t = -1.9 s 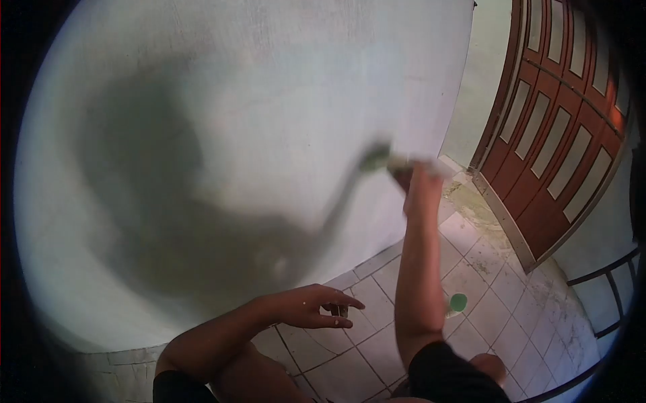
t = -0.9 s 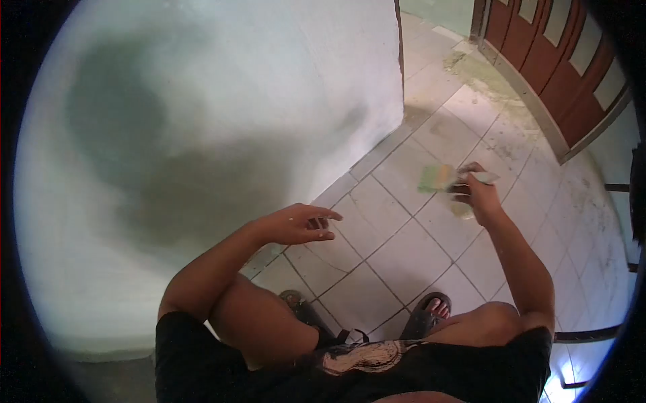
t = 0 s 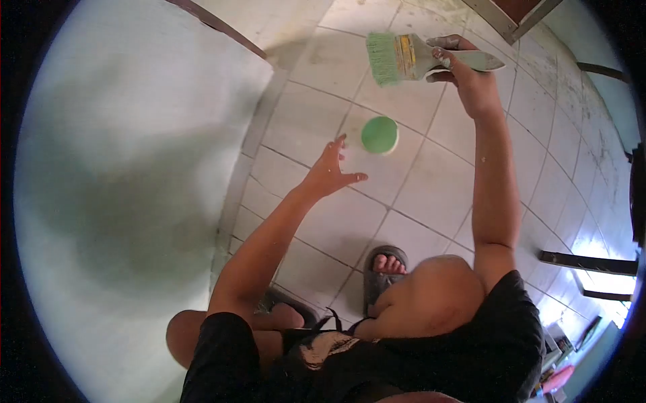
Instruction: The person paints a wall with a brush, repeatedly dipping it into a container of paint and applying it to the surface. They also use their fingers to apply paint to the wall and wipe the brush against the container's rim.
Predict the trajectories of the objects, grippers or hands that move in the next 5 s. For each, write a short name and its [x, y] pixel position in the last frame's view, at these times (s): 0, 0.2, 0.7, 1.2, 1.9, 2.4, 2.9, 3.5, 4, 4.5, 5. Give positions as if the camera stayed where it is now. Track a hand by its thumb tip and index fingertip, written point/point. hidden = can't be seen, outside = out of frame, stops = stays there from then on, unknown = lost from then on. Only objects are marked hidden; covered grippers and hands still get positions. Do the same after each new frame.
wide paintbrush: [424, 57] [424, 80] [405, 105] [381, 119] [378, 120] [377, 123] [379, 121] [382, 124] [382, 135] [385, 137] [390, 137]
left hand: [364, 178]/[342, 136] [385, 165]/[355, 123] [378, 153]/[376, 115] [377, 153]/[376, 112] [378, 154]/[377, 112] [379, 154]/[378, 112] [379, 153]/[377, 114] [378, 153]/[375, 111] [378, 153]/[378, 116] stops
right hand: [441, 49]/[434, 44] [432, 57]/[430, 56] [411, 108]/[405, 96] [388, 124]/[380, 116] [382, 128]/[376, 119] [381, 132]/[377, 123] [382, 128]/[379, 119] [387, 130]/[382, 118] [392, 139]/[379, 130] [395, 148]/[382, 137] [401, 152]/[388, 138]

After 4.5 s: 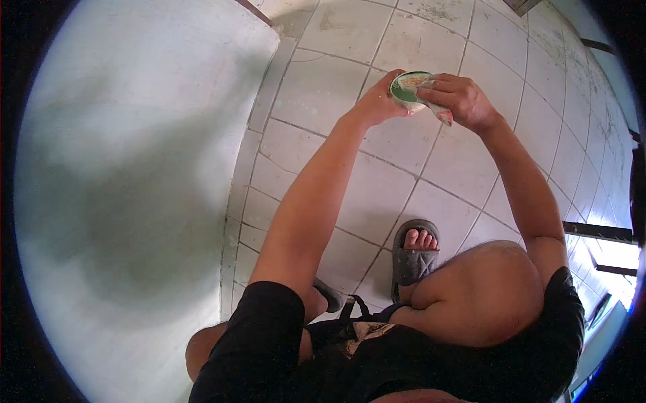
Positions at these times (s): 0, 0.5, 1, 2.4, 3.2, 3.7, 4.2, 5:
wide paintbrush: [423, 94] [428, 94] [450, 91] [411, 58] hidden hidden hidden hidden
left hand: [414, 114]/[404, 73] [413, 115]/[409, 75] [414, 119]/[399, 70] [227, 262]/[219, 211] [105, 301]/[108, 273] [123, 286]/[125, 247] [128, 289]/[127, 246] [140, 317]/[126, 274]
right hand: [433, 106]/[421, 93] [440, 110]/[427, 94] [458, 102]/[455, 92] [450, 41]/[419, 39] unknown

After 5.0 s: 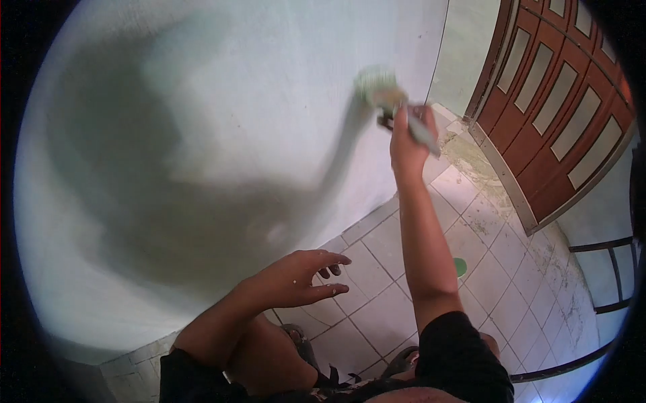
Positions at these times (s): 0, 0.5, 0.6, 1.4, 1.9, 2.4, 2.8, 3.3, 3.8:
wide paintbrush: [396, 104] [398, 43] [461, 57] [409, 124] [381, 206] [398, 141] [374, 224] [373, 199] [371, 203]
left hand: [344, 291]/[347, 261] [345, 302]/[352, 272] [344, 300]/[353, 272] [337, 243]/[332, 224] [356, 250]/[355, 228] [344, 263]/[342, 241] [347, 273]/[346, 248] [340, 281]/[346, 252] [333, 274]/[339, 250]
right hand: [400, 109]/[405, 118] [416, 29]/[416, 33] [431, 38]/[419, 42] [415, 126]/[414, 118] [381, 208]/[382, 204] [406, 145]/[409, 141] [373, 221]/[374, 219] [380, 205]/[383, 202] [370, 203]/[369, 203]

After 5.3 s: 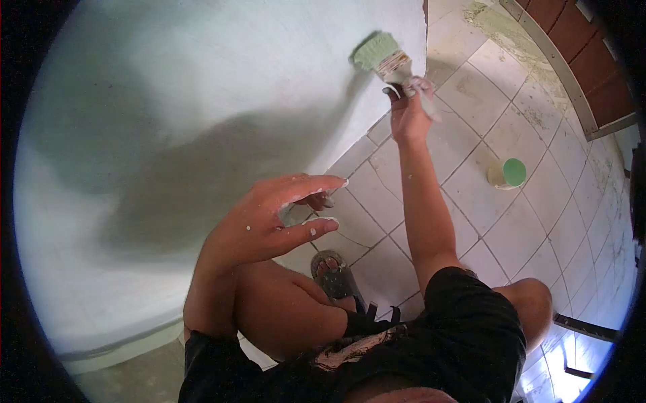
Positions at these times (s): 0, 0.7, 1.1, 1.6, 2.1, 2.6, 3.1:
wide paintbrush: [398, 73] [380, 21] [390, 132] hidden [356, 24] hidden outside
left hand: [331, 232]/[341, 184] [324, 242]/[332, 196] [315, 248]/[320, 196] [311, 244]/[314, 192] [323, 279]/[331, 219] [309, 260]/[321, 200] [294, 286]/[306, 229]
right hand: [402, 87]/[403, 80] [389, 23]/[386, 16] [391, 120]/[392, 121] unknown

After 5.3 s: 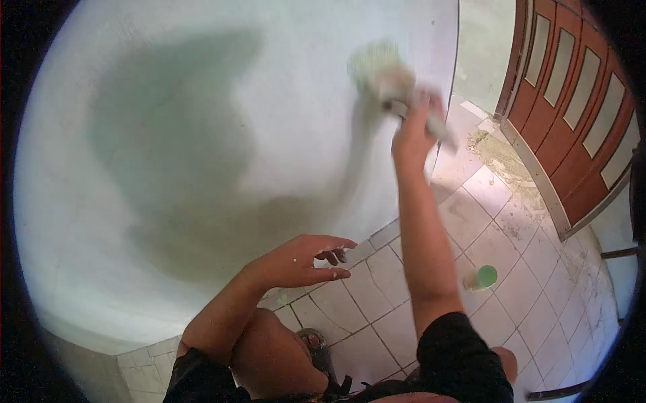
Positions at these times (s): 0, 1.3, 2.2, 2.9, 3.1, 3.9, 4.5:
wide paintbrush: [400, 91] [398, 236] [391, 223] [394, 222] [393, 228] [397, 229] [393, 183]
left hand: [347, 277]/[352, 246] [329, 304]/[343, 266] [323, 309]/[342, 275] [347, 300]/[364, 268] [346, 304]/[364, 270] [336, 305]/[353, 273] [355, 301]/[366, 271]
right hand: [415, 97]/[411, 91] [397, 236]/[399, 237] [390, 223]/[394, 224] [397, 224]/[398, 223] [395, 225]/[396, 226] [399, 224]/[397, 226] [398, 193]/[401, 189]

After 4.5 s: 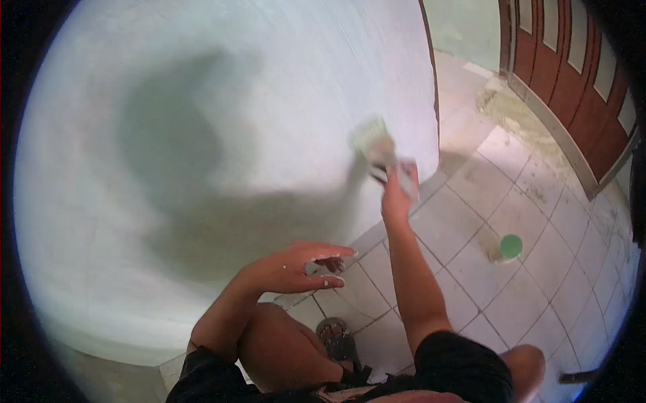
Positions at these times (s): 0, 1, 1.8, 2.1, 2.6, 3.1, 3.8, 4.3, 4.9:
wide paintbrush: [384, 156] [366, 100] [379, 62] [403, 218] [424, 217] [465, 171] [407, 191] [406, 4] [508, 197]
left hand: [341, 286]/[353, 253] [321, 290]/[338, 256] [312, 308]/[334, 272] [342, 309]/[358, 274] [389, 274]/[392, 251] [399, 267]/[396, 248] [346, 285]/[347, 263] [348, 296]/[353, 273] [383, 289]/[381, 267]
right hand: [390, 166]/[394, 162] [378, 108]/[383, 100] [399, 62]/[406, 59] [405, 213]/[406, 213] [431, 215]/[429, 214] [476, 180]/[476, 178] [412, 189]/[412, 188] outside [516, 198]/[517, 193]

